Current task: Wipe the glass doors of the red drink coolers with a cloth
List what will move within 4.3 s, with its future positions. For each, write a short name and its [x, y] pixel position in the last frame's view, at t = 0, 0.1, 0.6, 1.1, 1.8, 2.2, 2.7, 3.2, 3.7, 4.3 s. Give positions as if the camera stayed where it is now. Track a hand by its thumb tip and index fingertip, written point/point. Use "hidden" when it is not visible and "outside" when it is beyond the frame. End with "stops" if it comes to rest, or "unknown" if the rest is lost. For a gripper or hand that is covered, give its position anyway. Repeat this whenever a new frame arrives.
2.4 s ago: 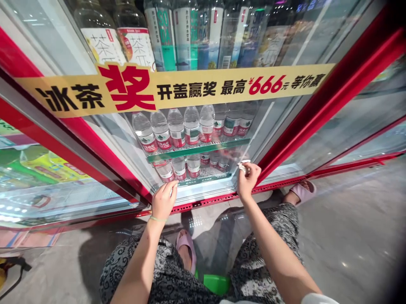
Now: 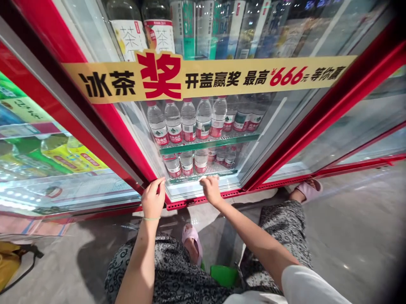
small white cloth: [204, 178] [232, 174] [219, 172] [192, 172] [248, 181] [254, 177] [253, 175] [250, 178] [243, 184] [239, 180]
left hand: [163, 183]/[165, 179] [170, 183]/[173, 179] [168, 180]/[171, 177] [155, 180]/[158, 176] [224, 184]/[228, 181] [233, 181]/[238, 180] [239, 181]/[244, 181] [234, 185]/[238, 185] [228, 187]/[232, 186] [224, 187]/[227, 184]
right hand: [205, 183]/[201, 181] [231, 178]/[230, 173] [217, 176]/[219, 169] [196, 179]/[192, 173] [246, 182]/[249, 181] [253, 177]/[254, 174] [253, 178]/[254, 174] [249, 180]/[251, 177] [246, 181]/[247, 180] [242, 178]/[245, 178]

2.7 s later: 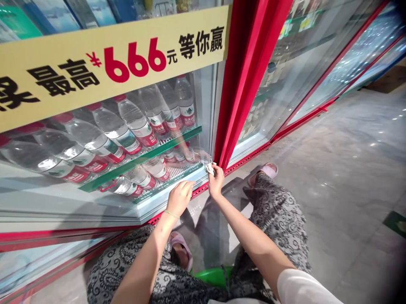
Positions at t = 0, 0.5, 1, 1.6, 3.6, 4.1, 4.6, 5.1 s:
small white cloth: [210, 169] [209, 172] [204, 182] [198, 180] [183, 194] [175, 199] [168, 206] [165, 207]
left hand: [191, 187]/[196, 184] [189, 191]/[194, 189] [186, 193]/[190, 190] [182, 195]/[185, 189] [162, 205]/[166, 197] [158, 206]/[163, 198] [150, 210]/[156, 202] [148, 210]/[153, 203]
right hand: [211, 173]/[211, 168] [209, 175]/[211, 171] [205, 177]/[208, 175] [199, 178]/[203, 175] [182, 187]/[187, 188] [176, 190]/[182, 192] [170, 194]/[176, 195] [167, 193]/[169, 193]

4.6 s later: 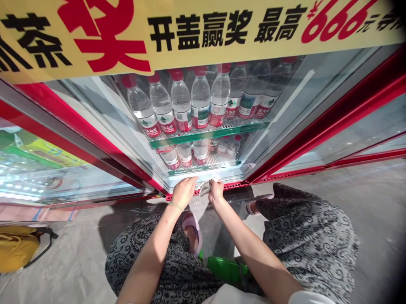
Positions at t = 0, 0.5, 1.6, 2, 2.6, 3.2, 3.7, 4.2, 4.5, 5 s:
small white cloth: [205, 187] [200, 187] [188, 189] [183, 191] [178, 191] [169, 193] [165, 190] [221, 180] [253, 172] [191, 186]
left hand: [194, 183]/[199, 179] [193, 182]/[196, 178] [174, 187]/[178, 182] [165, 189]/[169, 187] [162, 191]/[166, 185] [155, 190]/[159, 187] [153, 188]/[157, 187] [158, 188]/[161, 184] [168, 186]/[170, 182] [163, 188]/[167, 185]
right hand: [210, 177]/[214, 180] [206, 175]/[206, 176] [196, 178]/[196, 177] [190, 181]/[192, 182] [184, 185]/[190, 186] [175, 186]/[182, 187] [165, 189]/[169, 189] [221, 179]/[224, 178] [253, 171]/[256, 171] [190, 185]/[191, 184]

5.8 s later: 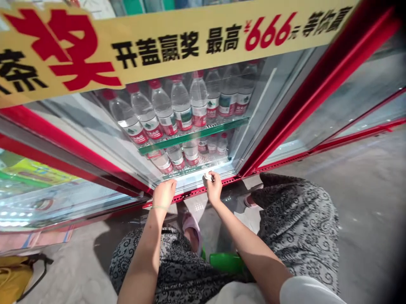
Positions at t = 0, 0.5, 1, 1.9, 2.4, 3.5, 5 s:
small white cloth: [209, 177] [246, 164] [217, 178] [155, 194] [184, 182] [236, 165] [158, 193]
left hand: [176, 183]/[178, 184] [219, 175]/[223, 172] [192, 186]/[196, 184] [142, 194]/[149, 189] [169, 185]/[173, 182] [219, 172]/[223, 169] [144, 188]/[148, 186]
right hand: [208, 178]/[207, 175] [246, 164]/[246, 162] [217, 177]/[217, 176] [158, 195]/[155, 193] [186, 183]/[184, 181] [237, 165]/[236, 162] [162, 195]/[158, 191]

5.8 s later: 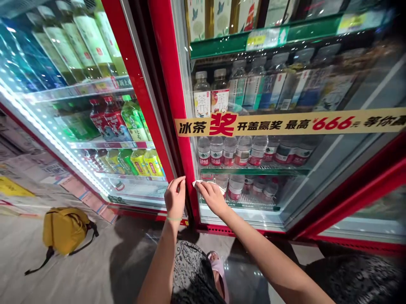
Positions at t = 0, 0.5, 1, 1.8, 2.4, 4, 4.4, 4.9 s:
small white cloth: [199, 183] [215, 166] [243, 162] [346, 59] hidden hidden hidden hidden
left hand: [182, 180]/[185, 177] [187, 180]/[189, 177] [217, 175]/[220, 171] [311, 58]/[334, 37] unknown
right hand: [201, 188]/[193, 181] [216, 175]/[207, 167] [252, 168]/[241, 162] [356, 74]/[348, 60] unknown

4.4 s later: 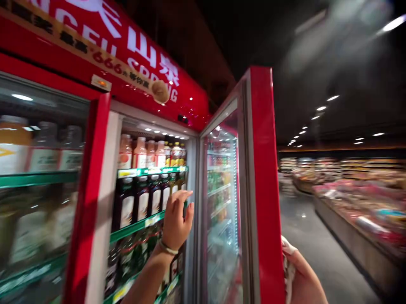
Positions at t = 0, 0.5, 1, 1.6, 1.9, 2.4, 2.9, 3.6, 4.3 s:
small white cloth: [288, 258] hidden hidden [215, 135] [215, 137] [212, 141] [212, 143] [224, 143] [237, 141]
red-framed glass cooler door: [232, 211] [255, 198] [244, 184] [247, 176] [240, 177] [234, 179] [232, 182] stops
left hand: [189, 202]/[191, 192] [228, 180]/[228, 171] [232, 165]/[229, 154] [234, 165]/[229, 155] [233, 165]/[228, 155] [225, 172]/[220, 160] stops
right hand: [275, 245]/[269, 238] [322, 218]/[319, 223] unknown

